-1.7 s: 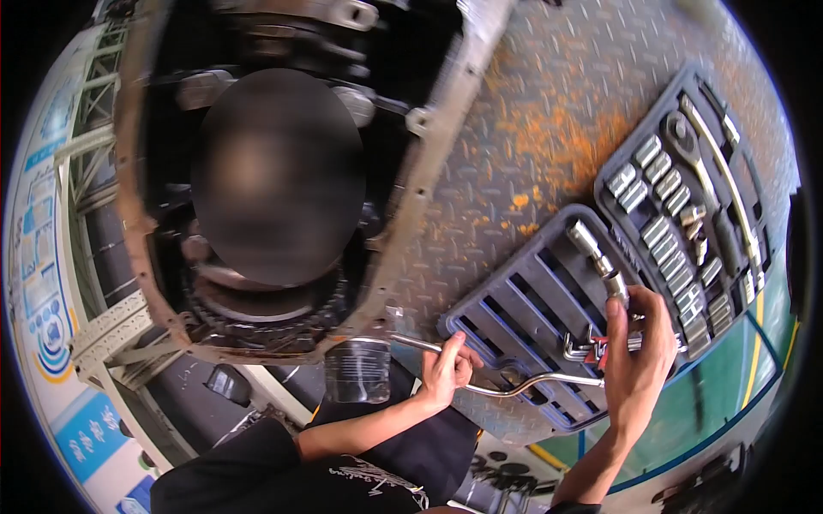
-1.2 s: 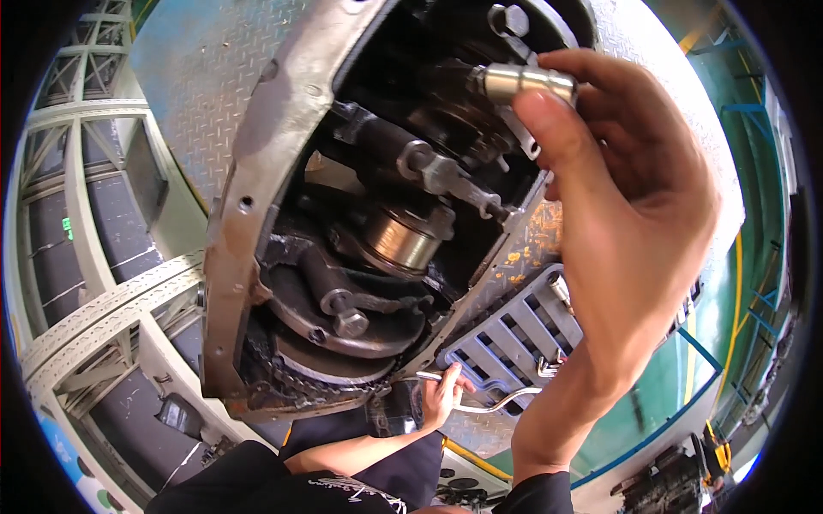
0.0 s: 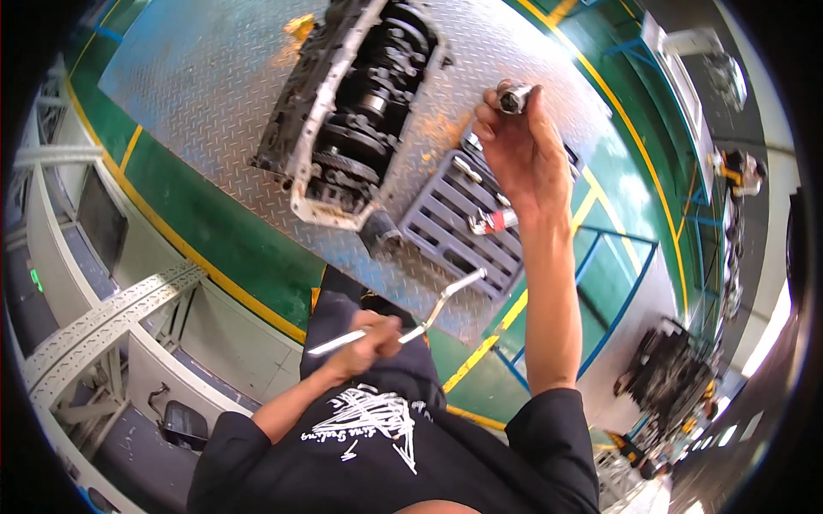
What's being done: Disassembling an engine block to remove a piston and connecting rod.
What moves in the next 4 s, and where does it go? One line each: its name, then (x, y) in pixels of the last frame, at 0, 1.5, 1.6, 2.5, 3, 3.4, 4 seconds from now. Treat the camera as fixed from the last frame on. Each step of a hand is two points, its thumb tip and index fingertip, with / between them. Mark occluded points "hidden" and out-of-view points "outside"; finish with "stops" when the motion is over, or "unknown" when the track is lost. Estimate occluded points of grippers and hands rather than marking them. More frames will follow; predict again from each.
chrome speed brace wrench: (409, 337) outside outside (379, 340) (524, 164) (514, 117) (523, 103)
chrome socket: (516, 99) (607, 513) outside (227, 136) (415, 58) (409, 32) (406, 28)
left hand: (391, 321)/(374, 349) outside/(205, 508) outside/(201, 509) (514, 339)/(521, 322) (554, 205)/(519, 186) (545, 145)/(509, 148) (553, 129)/(523, 138)
right hand: (540, 93)/(507, 84) (657, 501)/(612, 513) outside outside/(593, 498) (690, 275)/(654, 286) (677, 190)/(642, 193) (704, 161)/(670, 167)

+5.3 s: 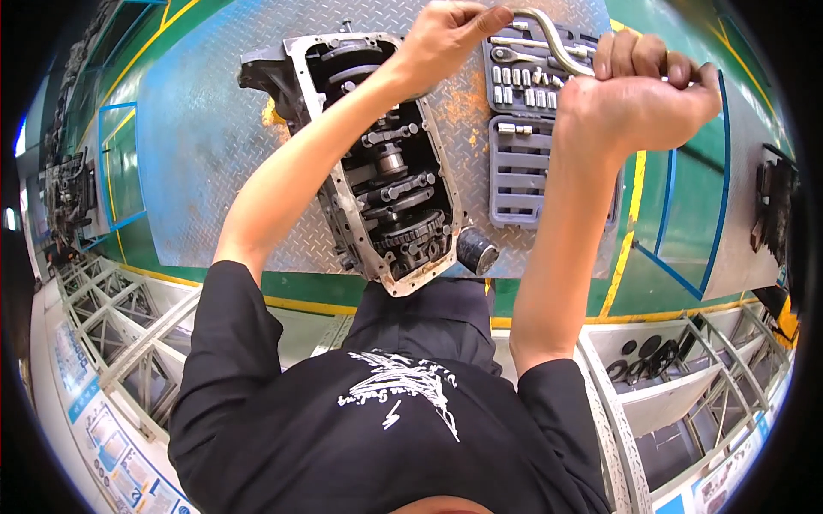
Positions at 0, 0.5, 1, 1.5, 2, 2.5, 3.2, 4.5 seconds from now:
chrome speed brace wrench: (476, 13) (417, 28) (396, 48) (473, 156) (443, 17) (220, 167) (526, 264) (510, 193)
chrome socket: hidden hidden (412, 117) hidden hidden hidden (603, 320) (541, 138)
left hand: (505, 23)/(487, 45) outside/(404, 24) (408, 22)/(394, 19) (469, 131)/(462, 140) (518, 6)/(501, 6) (107, 102)/(154, 161) (473, 178)/(492, 250) (518, 174)/(521, 210)
right hand: (704, 71)/(673, 78) (718, 39)/(665, 28) (711, 17)/(640, 1) outside/(621, 14) (700, 3)/(648, 26) (446, 172)/(463, 167) (597, 328)/(601, 318) (548, 150)/(541, 131)

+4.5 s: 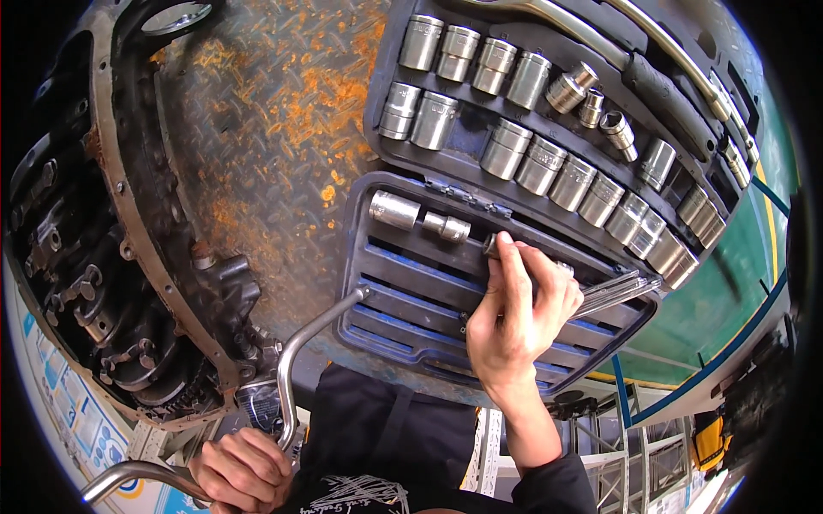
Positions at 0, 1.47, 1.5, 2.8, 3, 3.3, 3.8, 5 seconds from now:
chrome speed brace wrench: (264, 456) (286, 407) (287, 407) (299, 412) (301, 411) (301, 411) (295, 411) (291, 400)
left hand: outside/(254, 506) (187, 445)/(247, 457) (187, 445)/(248, 457) (202, 467)/(265, 465) (204, 467)/(265, 464) (202, 467)/(266, 466) (203, 465)/(266, 466) (217, 443)/(270, 455)
right hand: (498, 274)/(502, 234) (544, 218)/(576, 201) (540, 218)/(574, 199) (528, 205)/(565, 201) (525, 207)/(561, 207) (524, 208)/(560, 208) (533, 205)/(570, 201) (614, 290)/(633, 289)

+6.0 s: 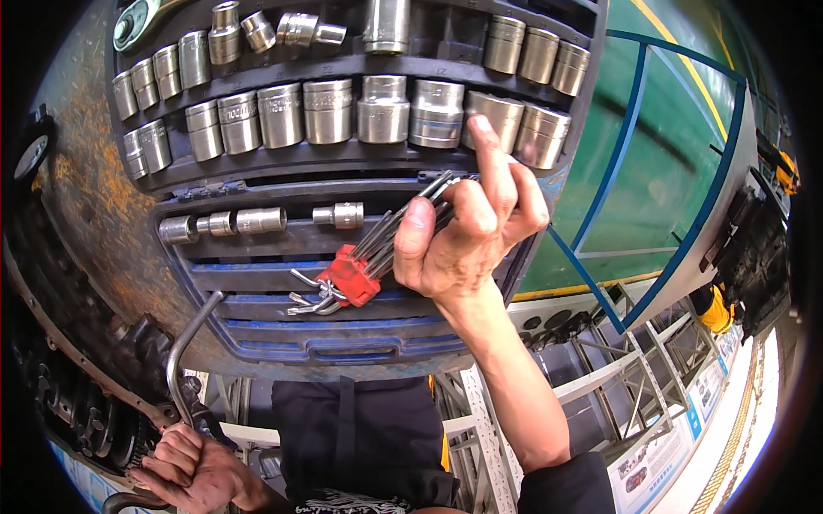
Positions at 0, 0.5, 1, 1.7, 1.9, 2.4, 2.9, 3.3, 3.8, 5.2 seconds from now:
left hand: (140, 465)/(181, 482) (141, 473)/(183, 482) (141, 473)/(182, 480) (145, 477)/(190, 480) (147, 476)/(193, 480) (140, 472)/(192, 477) (136, 451)/(179, 468) (137, 452)/(180, 469) (144, 488)/(180, 486) (154, 509)/(187, 495)
right hand: (419, 196)/(448, 178) (379, 229)/(397, 148) (383, 228)/(409, 136) (408, 217)/(439, 129) (411, 215)/(432, 128) (385, 219)/(436, 119) (257, 193)/(224, 137) (379, 186)/(386, 122) (380, 234)/(380, 195) (289, 222)/(313, 213)

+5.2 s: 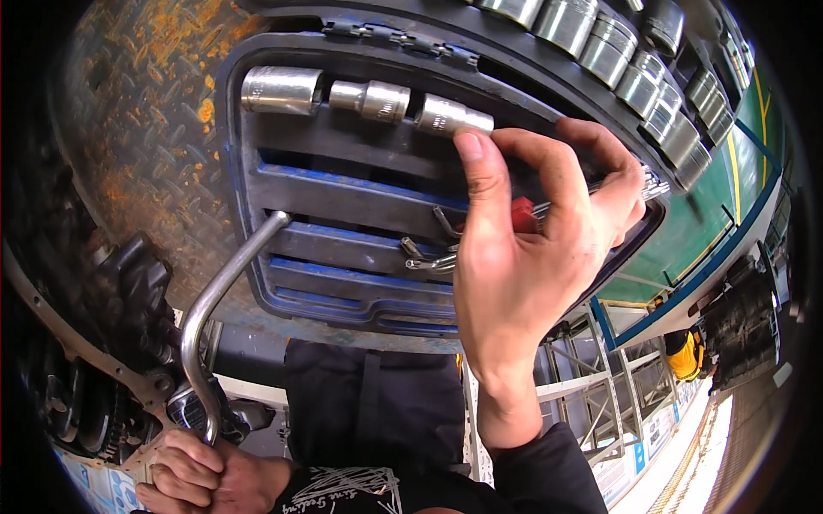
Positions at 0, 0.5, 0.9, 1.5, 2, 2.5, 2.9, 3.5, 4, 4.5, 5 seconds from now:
chrome speed brace wrench: (210, 450) (209, 448) (202, 445) (214, 438) (228, 438) (233, 439) (228, 447) (221, 448) (200, 462) (200, 464) hidden
left hand: outside/(194, 511) outside/(189, 504) (136, 493)/(192, 485) (168, 445)/(235, 444) (200, 457)/(268, 445) (199, 453)/(279, 435) (199, 458)/(264, 444) (206, 473)/(254, 437) (218, 479)/(192, 456) (175, 471)/(229, 457) unknown
right hand: (467, 140)/(505, 142) (480, 115)/(519, 126) (447, 143)/(489, 152) unknown

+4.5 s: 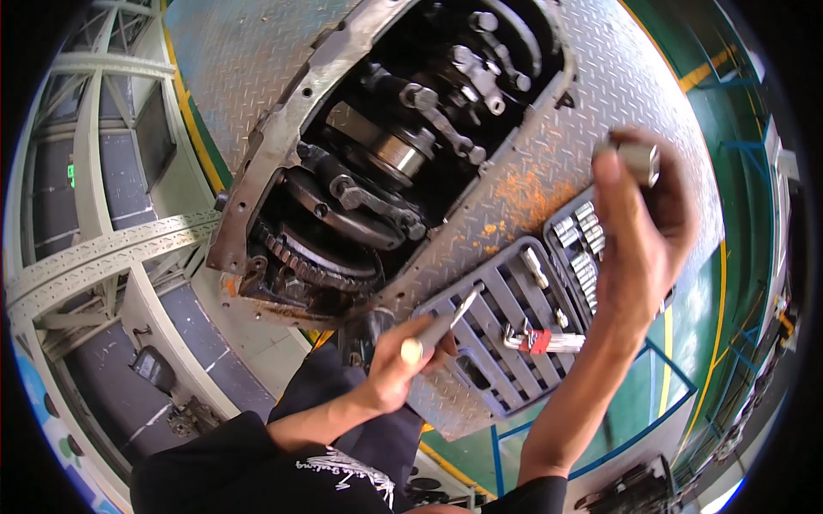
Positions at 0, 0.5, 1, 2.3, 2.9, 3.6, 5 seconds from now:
chrome speed brace wrench: (424, 347) outside hidden hidden hidden hidden (559, 402)
chrome socket: (630, 162) (626, 493) hidden hidden hidden outside (481, 49)
right hand: (598, 158)/(611, 136) (617, 507)/(640, 461) unknown

